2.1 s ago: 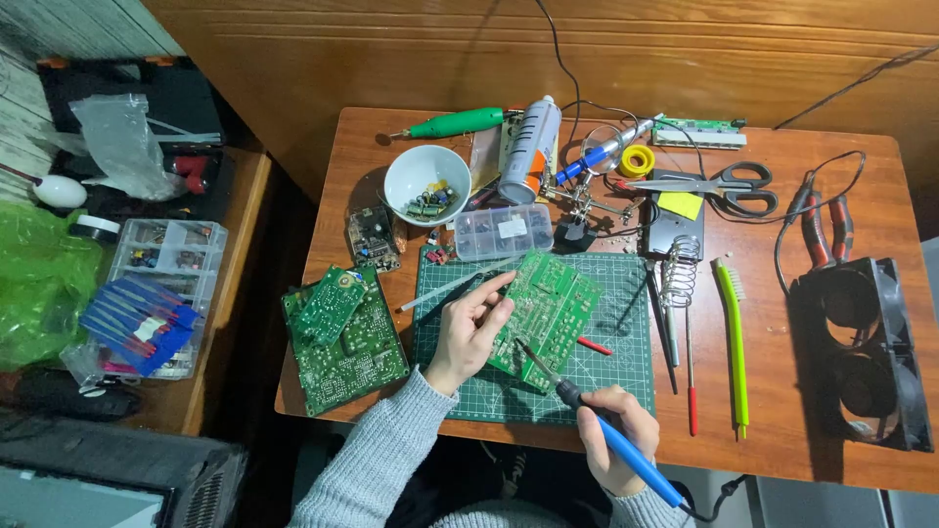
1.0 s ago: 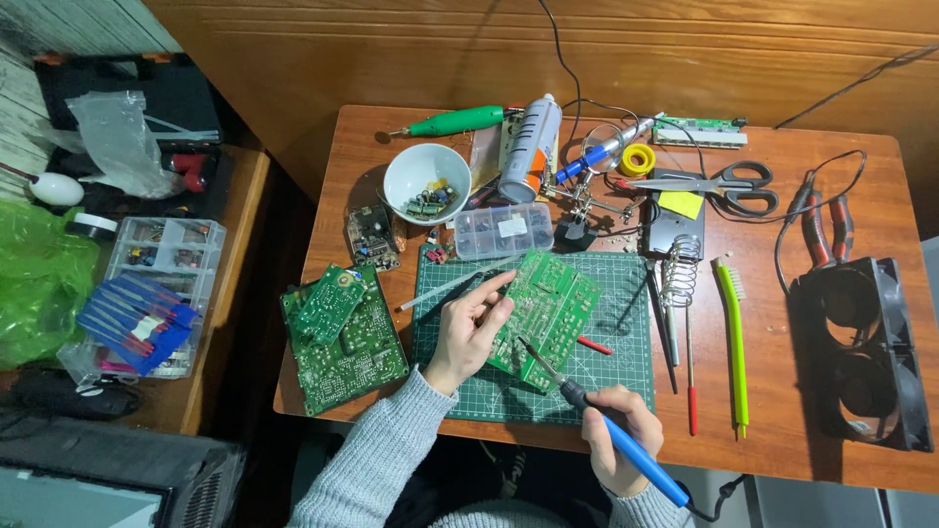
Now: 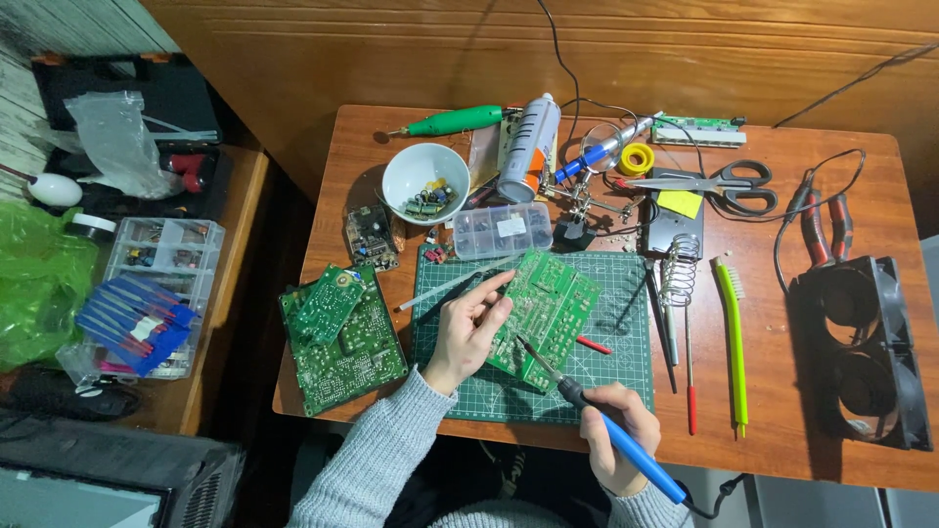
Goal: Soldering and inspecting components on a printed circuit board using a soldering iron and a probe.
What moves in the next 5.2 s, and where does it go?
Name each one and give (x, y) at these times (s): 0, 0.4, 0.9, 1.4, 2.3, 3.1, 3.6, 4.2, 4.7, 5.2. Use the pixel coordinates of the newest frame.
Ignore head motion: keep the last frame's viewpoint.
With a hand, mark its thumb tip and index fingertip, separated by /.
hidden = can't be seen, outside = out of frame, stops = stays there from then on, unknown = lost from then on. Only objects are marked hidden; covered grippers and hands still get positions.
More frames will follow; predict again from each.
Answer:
blue-handled soldering iron: (605, 424) (611, 424) (620, 422) (618, 420) (609, 403) (589, 408) (588, 408) (594, 415) stops
right hand: (588, 407)/(587, 395) (597, 406)/(596, 395) (608, 403)/(608, 395) (604, 403)/(604, 395) (592, 374)/(595, 391) (572, 386)/(571, 391) (571, 387)/(570, 395) (580, 393)/(577, 396) (582, 392)/(578, 390) (586, 389)/(584, 390)

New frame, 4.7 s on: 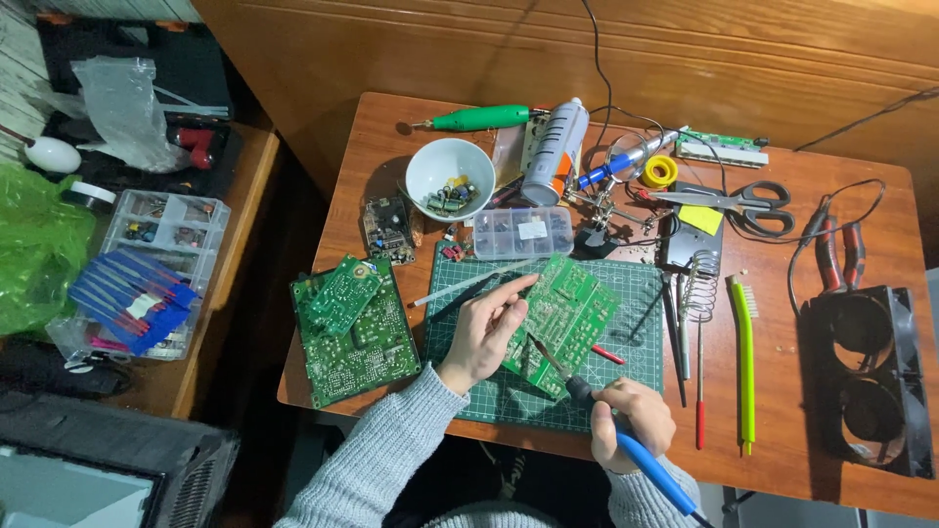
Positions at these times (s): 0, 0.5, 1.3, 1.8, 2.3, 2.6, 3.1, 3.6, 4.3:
blue-handled soldering iron: (613, 427) (615, 426) (619, 425) (621, 428) (619, 427) (627, 429) (664, 431) (693, 400) (696, 339)
right hand: (601, 403)/(596, 399) (604, 400)/(600, 400) (609, 398)/(605, 399) (610, 401)/(607, 405) (607, 401)/(603, 403) (619, 406)/(615, 405) (658, 410)/(669, 403) (685, 376)/(695, 371) (660, 362)/(709, 356)

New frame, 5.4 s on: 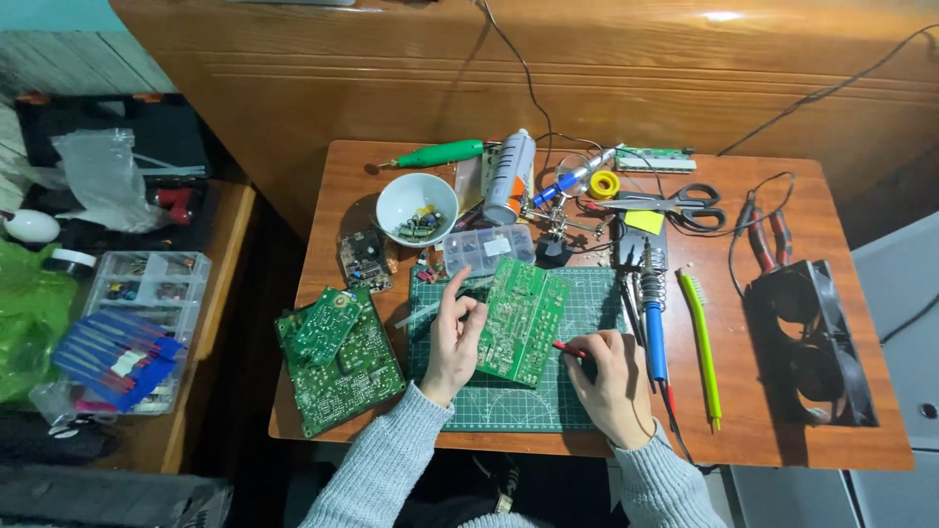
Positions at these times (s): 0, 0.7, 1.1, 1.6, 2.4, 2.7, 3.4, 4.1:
light green printed circuit board: (521, 321) (514, 313) (513, 313) (498, 305) (492, 296) stops
red-handled needle file probe: (562, 348) (591, 299) (532, 329) (527, 345) stops
left hand: (480, 305)/(467, 267) (481, 304)/(471, 269) (477, 304)/(475, 272) (477, 308)/(445, 270) (466, 300)/(425, 284) (468, 301)/(422, 288) (470, 300)/(441, 268) (476, 303)/(450, 270)
right hand: (567, 356)/(574, 348) (615, 337)/(611, 318) (579, 364)/(558, 339) (558, 365)/(548, 348) (554, 363)/(543, 348) (561, 357)/(550, 344) stops

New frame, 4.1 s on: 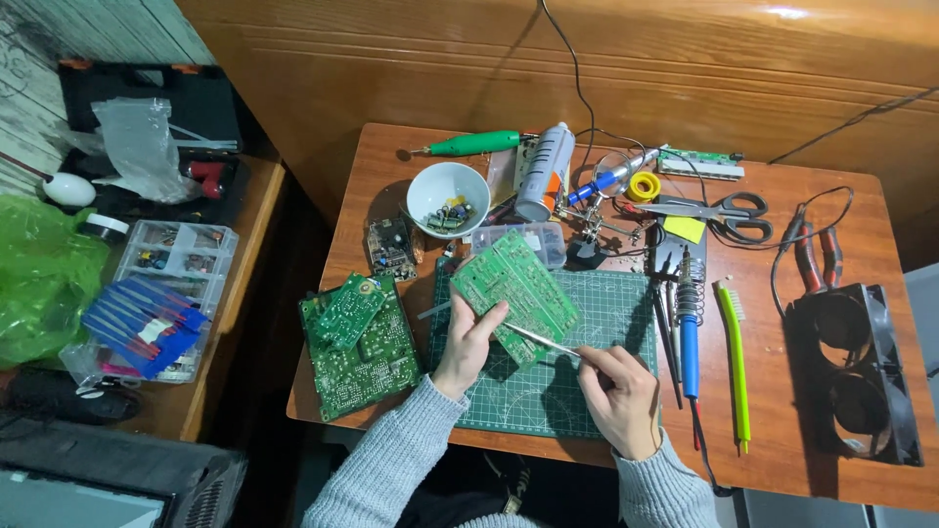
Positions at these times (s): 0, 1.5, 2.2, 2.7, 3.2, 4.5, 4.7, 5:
left hand: (504, 301)/(479, 264) (503, 299)/(466, 249) (501, 300)/(459, 250) (499, 302)/(460, 251) (500, 301)/(467, 254) stops
right hand: (587, 360)/(577, 349) (585, 357)/(577, 340) (585, 356)/(576, 353) (570, 352)/(566, 348) (586, 353)/(579, 349) (569, 352)/(569, 344) stops

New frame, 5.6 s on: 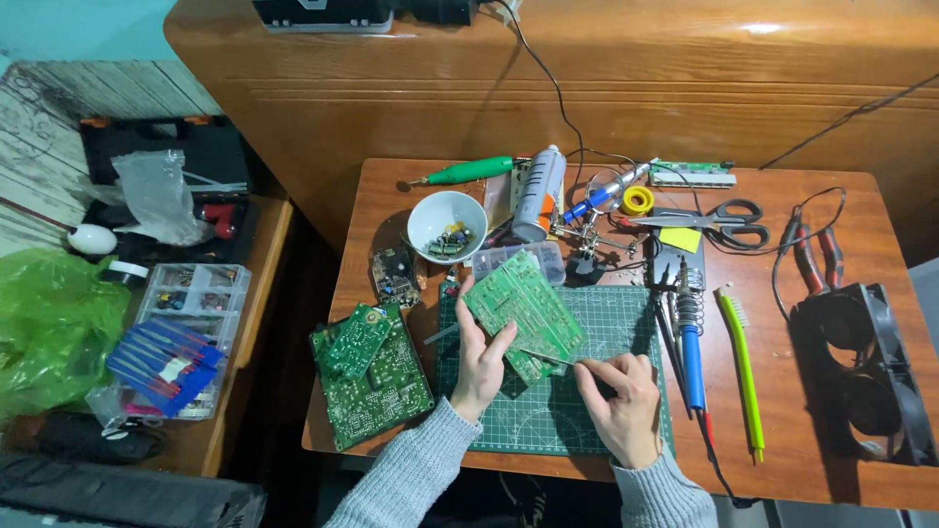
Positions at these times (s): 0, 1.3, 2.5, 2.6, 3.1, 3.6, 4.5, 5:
light green printed circuit board: (524, 317) (518, 321) (522, 338) (523, 339) (520, 337) (524, 345) stops
red-handled needle file probe: (560, 362) (596, 332) (594, 346) (594, 345) (611, 352) (611, 352) (611, 352) (604, 337)
thin black brush: (672, 353) (672, 353) (672, 353) (672, 353) (672, 353) (672, 353) (642, 351) (635, 363)
left hand: (510, 318)/(469, 276) (514, 323)/(461, 276) (512, 327)/(467, 288) (512, 328)/(468, 288) (514, 336)/(467, 288) (522, 343)/(478, 287) (516, 335)/(478, 285) (509, 329)/(478, 284)
right hand: (579, 369)/(579, 363) (622, 355)/(613, 341) (608, 359)/(605, 349) (603, 357)/(601, 348) (581, 376)/(578, 376) (640, 357)/(647, 341) (653, 353)/(655, 361) (626, 347)/(641, 359)

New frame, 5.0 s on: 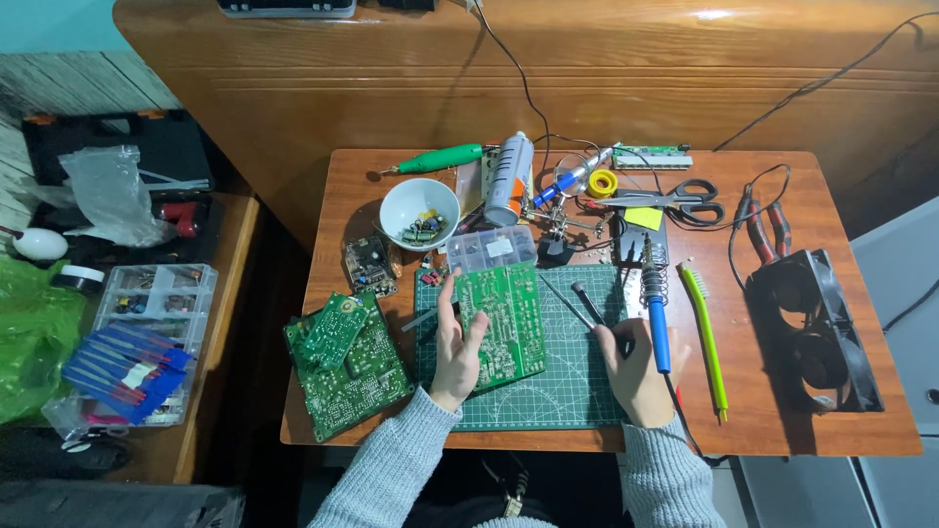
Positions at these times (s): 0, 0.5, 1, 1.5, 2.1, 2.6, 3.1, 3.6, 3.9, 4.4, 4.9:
red-handled needle file probe: (577, 312) (572, 314) (572, 313) (572, 315) (591, 335) (550, 323) (536, 332) stops
left hand: (485, 308)/(453, 268) (479, 308)/(454, 267) (485, 309)/(454, 268) (488, 312)/(448, 269) (486, 312)/(444, 269) (486, 321)/(440, 274) (488, 311)/(431, 277) (495, 311)/(442, 269) stops
right hand: (597, 321)/(612, 332) (586, 339)/(604, 339) (586, 336)/(594, 330) (583, 336)/(591, 336) (592, 338)/(591, 340) (570, 355)/(567, 333) (546, 367)/(545, 346) stops

